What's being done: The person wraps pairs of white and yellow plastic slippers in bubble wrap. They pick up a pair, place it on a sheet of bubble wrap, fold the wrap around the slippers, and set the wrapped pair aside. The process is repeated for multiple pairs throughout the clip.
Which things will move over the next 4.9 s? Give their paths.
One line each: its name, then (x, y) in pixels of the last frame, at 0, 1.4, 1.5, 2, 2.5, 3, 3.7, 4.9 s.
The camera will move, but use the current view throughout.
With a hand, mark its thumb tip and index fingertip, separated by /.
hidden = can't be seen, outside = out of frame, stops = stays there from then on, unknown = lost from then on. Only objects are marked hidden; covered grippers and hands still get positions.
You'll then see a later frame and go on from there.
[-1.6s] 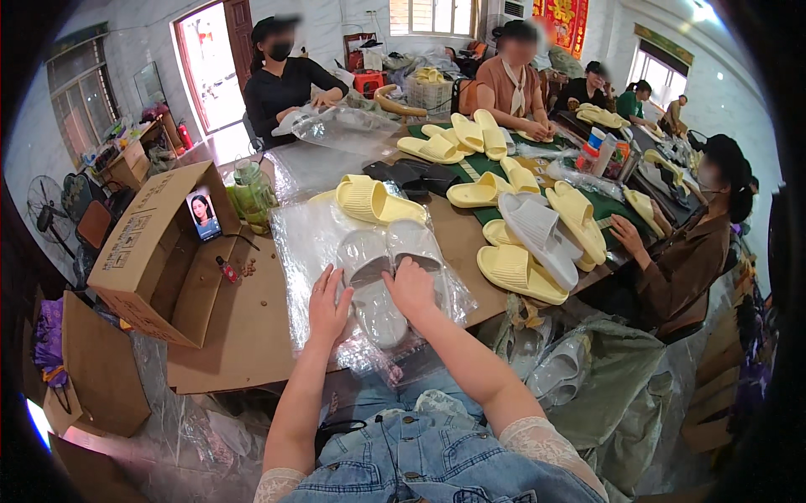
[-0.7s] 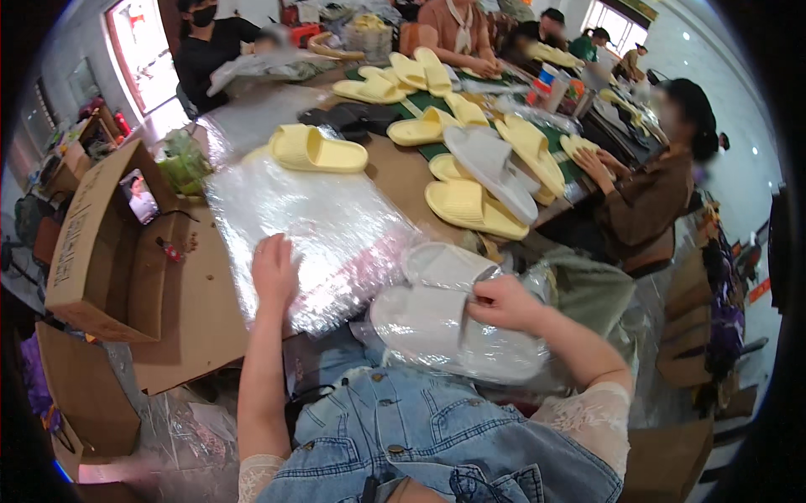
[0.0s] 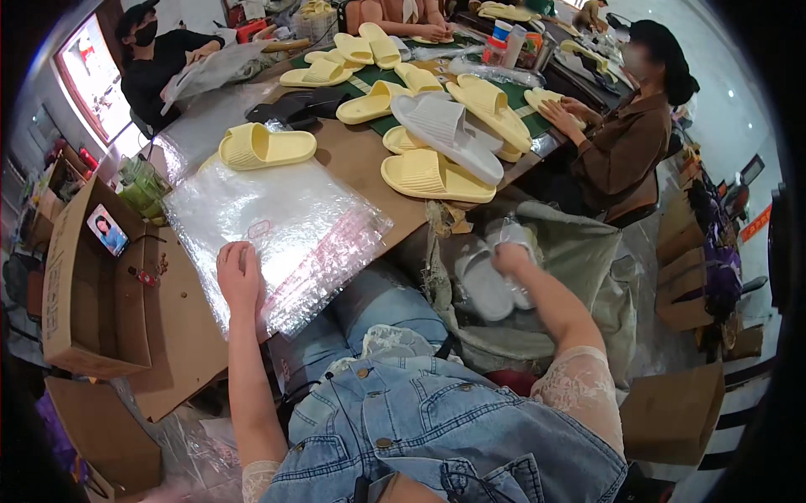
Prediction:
white slipper pair in clear plastic bag: (496, 270) (486, 253) stops
pair of yellow slippers: (491, 109) (484, 101) (491, 102) (463, 17) (244, 141) (259, 224) (265, 232) (310, 234)
left hand: (249, 251)/(246, 245) (253, 253)/(250, 248) (255, 251)/(253, 246) (257, 250)/(253, 245) (255, 251)/(253, 246) (272, 254)/(250, 236) (263, 253)/(248, 237) (257, 255)/(250, 245)
right hand: (495, 262)/(501, 259) (493, 133)/(502, 122) (494, 131)/(502, 123) (497, 41)/(505, 28) (299, 149)/(299, 130) (284, 264)/(273, 250) (265, 224)/(280, 221) (302, 233)/(323, 238)

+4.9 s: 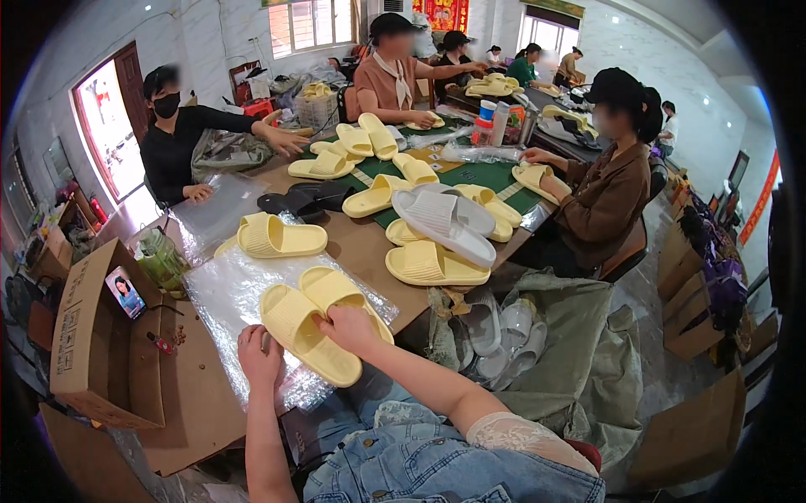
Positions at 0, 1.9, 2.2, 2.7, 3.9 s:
pair of yellow slippers: (322, 321) (350, 365) (303, 357) (307, 299) (306, 308)
clear plastic bag: (277, 314) (277, 324) (288, 324) (308, 316) (310, 328)
left hand: (273, 338)/(265, 328) (304, 335)/(306, 316) (311, 360)/(313, 338) (355, 399)/(368, 375) (275, 328)/(255, 306)
right hand: (315, 320)/(333, 324) (338, 369)/(354, 364) (305, 360)/(308, 354) (299, 304)/(317, 312) (320, 384)/(317, 386)

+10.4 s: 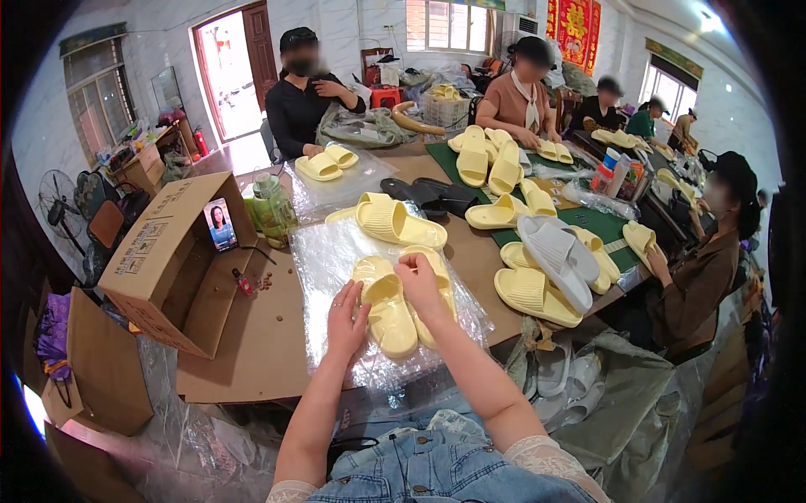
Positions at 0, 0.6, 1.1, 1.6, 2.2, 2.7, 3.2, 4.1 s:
pair of yellow slippers: (403, 298) (404, 296) (403, 298) (403, 298) (405, 301) (403, 301) (412, 314) (607, 375)
clear plastic bag: (402, 318) (404, 316) (403, 318) (403, 320) (405, 323) (403, 323) (416, 332) (609, 385)
left hand: (365, 306)/(359, 284) (367, 307)/(360, 286) (367, 306)/(361, 285) (359, 302)/(352, 287) (352, 299)/(344, 287) (351, 300)/(346, 288) (345, 298)/(336, 284) (350, 298)/(344, 286)
right hand: (397, 264)/(400, 265) (396, 298)/(405, 302) (397, 298)/(408, 299) (395, 298)/(413, 292) (402, 300)/(412, 300) (396, 301)/(414, 295) (411, 310)/(421, 309) (617, 366)/(623, 364)

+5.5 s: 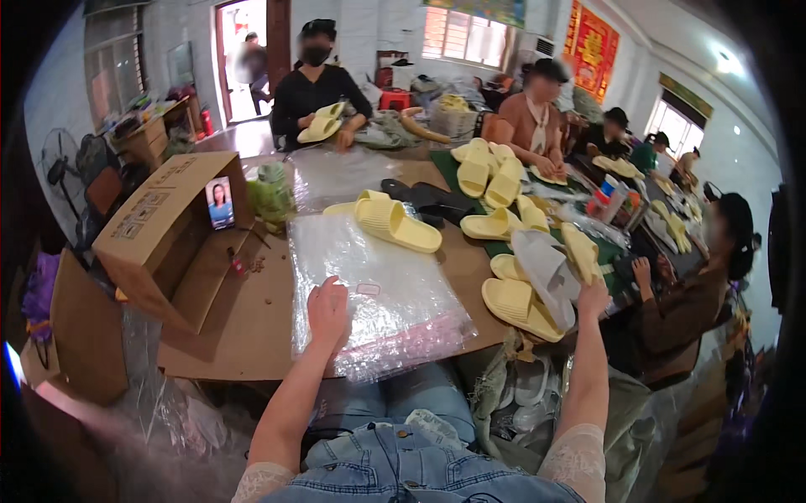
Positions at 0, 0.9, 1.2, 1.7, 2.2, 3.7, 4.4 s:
pair of yellow slippers: (581, 254) (466, 196) (414, 245) (382, 298) (384, 307) (407, 295) (442, 324)
clear plastic bag: (375, 296) (375, 296) (375, 296) (375, 296) (375, 296) (375, 296) (356, 294)
left hand: (342, 292)/(336, 280) (342, 290)/(336, 279) (343, 291)/(335, 279) (344, 295)/(339, 286) (344, 295)/(334, 279) (341, 297)/(335, 279) (376, 338)/(368, 304)
right hand: (584, 285)/(592, 278) (527, 199)/(533, 192) (442, 251)/(452, 232) (350, 349)/(358, 330) (384, 326)/(417, 293) (404, 285)/(419, 293) (444, 321)/(452, 334)

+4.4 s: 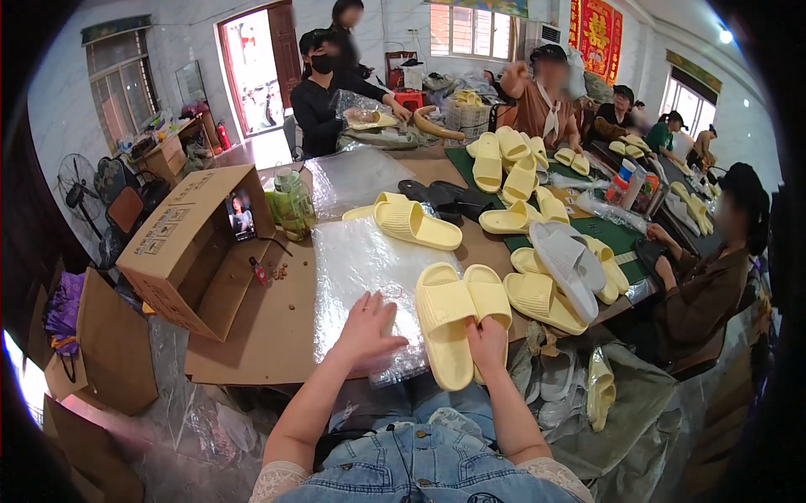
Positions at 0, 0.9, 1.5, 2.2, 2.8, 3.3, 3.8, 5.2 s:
pair of yellow slippers: (462, 321) (440, 363) (428, 357) (408, 287) (414, 293) stops
clear plastic bag: (378, 296) (397, 303) (402, 305) (418, 305) (414, 312) stops
left hand: (401, 338)/(391, 305) (391, 309)/(391, 299) (424, 325)/(427, 315) (449, 365)/(459, 353) (387, 305)/(385, 277) (378, 308)/(379, 284) stops
right hand: (468, 319)/(477, 331) (461, 369)/(461, 358) (431, 345)/(449, 350) (401, 286)/(415, 293) (404, 356)/(407, 327) (422, 283)/(427, 281) (411, 300)/(429, 311) (414, 300)/(430, 314)

